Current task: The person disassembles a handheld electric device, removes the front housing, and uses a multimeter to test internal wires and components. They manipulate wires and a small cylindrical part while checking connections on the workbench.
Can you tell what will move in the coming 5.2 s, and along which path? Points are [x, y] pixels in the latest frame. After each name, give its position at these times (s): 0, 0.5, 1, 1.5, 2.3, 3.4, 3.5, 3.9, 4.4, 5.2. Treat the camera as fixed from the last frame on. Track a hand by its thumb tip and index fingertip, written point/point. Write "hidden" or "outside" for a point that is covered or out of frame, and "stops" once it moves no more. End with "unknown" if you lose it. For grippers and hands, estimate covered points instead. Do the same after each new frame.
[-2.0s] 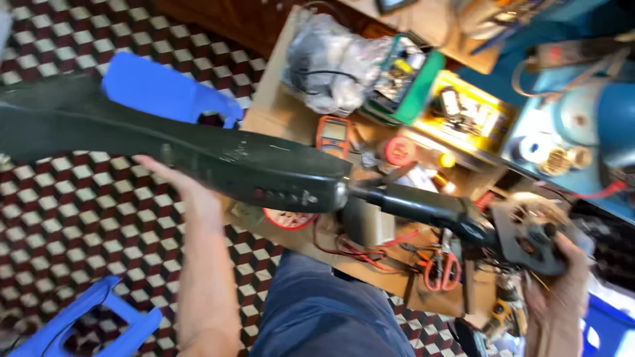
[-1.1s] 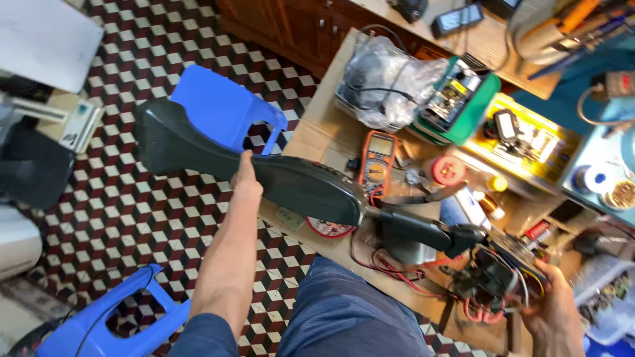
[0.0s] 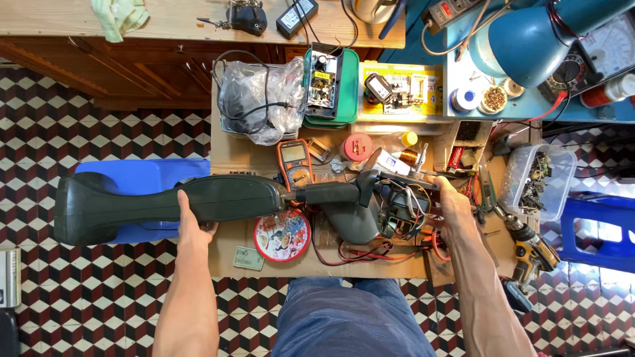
dark green fan stand with motor: [243, 196] [241, 193] [244, 198] [244, 211] [249, 211] [249, 201] [249, 200] [253, 197] [256, 202] [257, 206]
gray vented motor cover: [354, 221] [354, 221] [354, 221] [343, 217] [364, 254] [287, 248] [285, 249] [254, 277] [259, 287] [304, 247]
left hand: [178, 190]/[192, 205] [199, 188]/[173, 210] [326, 227]/[310, 218] [368, 217]/[315, 213] [380, 264]/[318, 251] [248, 271]/[283, 240] [247, 272]/[283, 241] [234, 302]/[247, 282] [290, 303]/[210, 321] [323, 269]/[269, 260]
right hand: [434, 179]/[427, 189] [431, 180]/[422, 189] [434, 181]/[427, 189] [363, 211]/[348, 185] [360, 212]/[347, 187] [368, 208]/[357, 184] [368, 208]/[357, 185] [367, 208]/[354, 185] [371, 213]/[353, 187] [370, 214]/[353, 189]

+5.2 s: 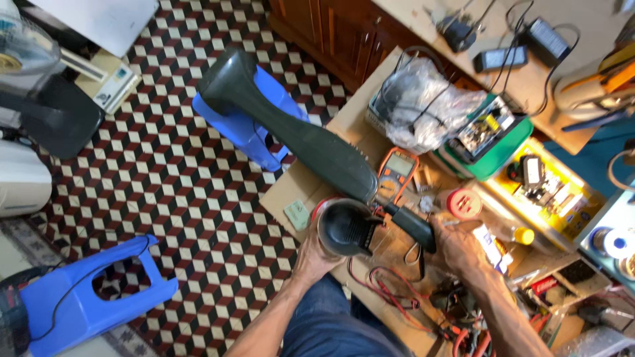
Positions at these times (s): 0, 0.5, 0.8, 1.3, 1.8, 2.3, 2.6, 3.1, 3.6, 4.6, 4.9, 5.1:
dark green fan stand with motor: [344, 167] [349, 158] [354, 161] [361, 158] [358, 161] [358, 162] [354, 163] [359, 162] [358, 160] [361, 177] [356, 178] [356, 178]
left hand: [352, 256]/[320, 210] [359, 257]/[340, 206] [419, 239]/[445, 204] [423, 255]/[438, 229] [433, 296]/[436, 293] [431, 297]/[446, 288] [436, 297]/[452, 288] [437, 297]/[450, 287] [438, 297]/[451, 286] [442, 256]/[437, 238] [419, 269]/[419, 255] [402, 279]/[405, 267]
right hand: [426, 255]/[430, 223] [425, 249]/[431, 222] [430, 241]/[435, 211] [437, 249]/[445, 226] [431, 253]/[442, 220] [435, 251]/[437, 217] [437, 251]/[435, 222] [440, 254]/[434, 224] [443, 248]/[435, 224] [438, 275]/[452, 230] [433, 274]/[442, 235] [427, 278]/[444, 231]

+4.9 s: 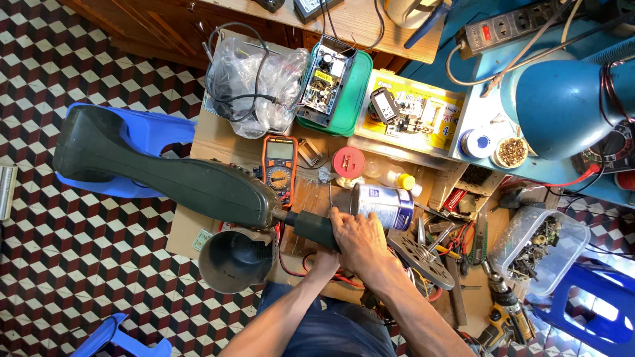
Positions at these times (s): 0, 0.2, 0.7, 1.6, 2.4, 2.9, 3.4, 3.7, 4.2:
dark green fan stand with motor: [238, 196] [238, 197] [236, 188] [234, 189] [253, 182] [243, 184] [242, 194] [241, 192] [241, 188]
white and blue tin can: [383, 206] [383, 206] [383, 206] [413, 214] [407, 212] stops
orange digital multimeter: [280, 169] [280, 169] [280, 169] [280, 169] [280, 169] [280, 169] [280, 169] [287, 166] [327, 192]
left hand: [349, 236]/[345, 222] [340, 253]/[339, 241] [331, 257]/[322, 256] [400, 236]/[405, 223] [327, 221]/[337, 191] [319, 221]/[330, 189] [260, 166]/[241, 154] [299, 162]/[268, 149] [333, 168]/[325, 165]
right hand: [344, 254]/[337, 211] [340, 261]/[337, 207] [340, 248]/[342, 209] [331, 234]/[332, 222] [364, 228]/[364, 206] [362, 217]/[359, 195] [359, 234]/[352, 198] stops

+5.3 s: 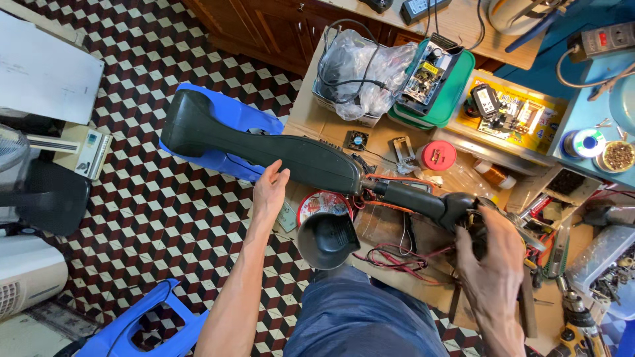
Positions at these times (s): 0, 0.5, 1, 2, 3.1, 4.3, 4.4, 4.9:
dark green fan stand with motor: [322, 167] [322, 167] [322, 167] [322, 167] [342, 165] stops
left hand: [288, 172]/[279, 163] [435, 235]/[444, 222] [475, 282]/[478, 267] [480, 256]/[476, 246] [472, 233]/[476, 242] [458, 244]/[467, 242] [457, 245]/[466, 241] [470, 236]/[471, 241]
right hand: [462, 236]/[484, 211] [529, 273]/[557, 268] [552, 317]/[575, 303] [527, 272]/[524, 267] [484, 272]/[491, 259] [492, 251]/[498, 248] stops

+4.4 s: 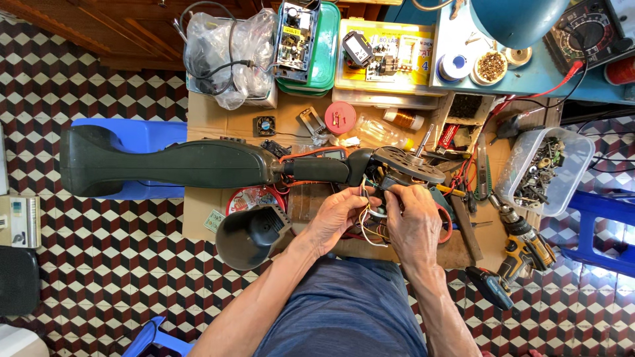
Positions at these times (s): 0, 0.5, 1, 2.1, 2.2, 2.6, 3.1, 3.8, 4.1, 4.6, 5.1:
left hand: [363, 199]/[373, 191] [373, 185]/[377, 189] [368, 181]/[373, 186] [368, 180]/[373, 186] [369, 181]/[374, 186] [368, 181]/[376, 190] [366, 181]/[374, 188] [367, 183]/[375, 189] [372, 186]/[375, 191] stops
right hand: [388, 194]/[393, 191] [387, 198]/[391, 191] [394, 208]/[398, 203] [404, 221]/[403, 217] [401, 219]/[405, 214] [382, 193]/[386, 188] [381, 193]/[387, 188] [396, 206]/[401, 201] [396, 207]/[401, 202] [396, 204]/[399, 198] [390, 200]/[394, 193]

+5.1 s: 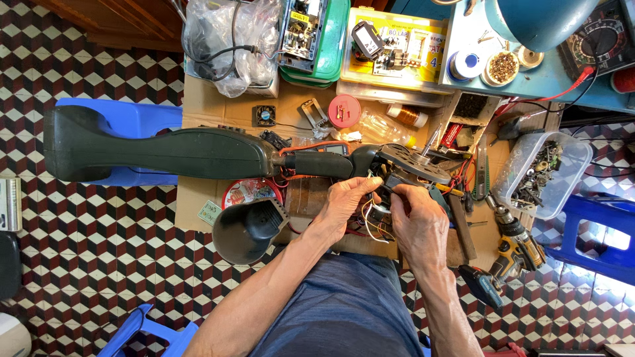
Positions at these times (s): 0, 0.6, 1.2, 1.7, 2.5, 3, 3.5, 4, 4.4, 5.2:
small red lighter: [450, 136] [450, 136] [450, 136] [455, 131] [399, 199] [410, 197] [407, 199] stops
left hand: [376, 181]/[378, 188] [372, 177]/[378, 183] [380, 166]/[388, 174] [375, 185]/[381, 177] [372, 184]/[375, 183] [370, 179]/[377, 182] [375, 183]/[379, 183] [371, 177]/[373, 180] stops
right hand: [394, 197]/[398, 189] [389, 190]/[393, 183] [481, 140]/[480, 145] [445, 138]/[466, 127] [381, 199]/[396, 187] [399, 191]/[401, 187] [398, 191]/[396, 192] [393, 193]/[395, 195] stops

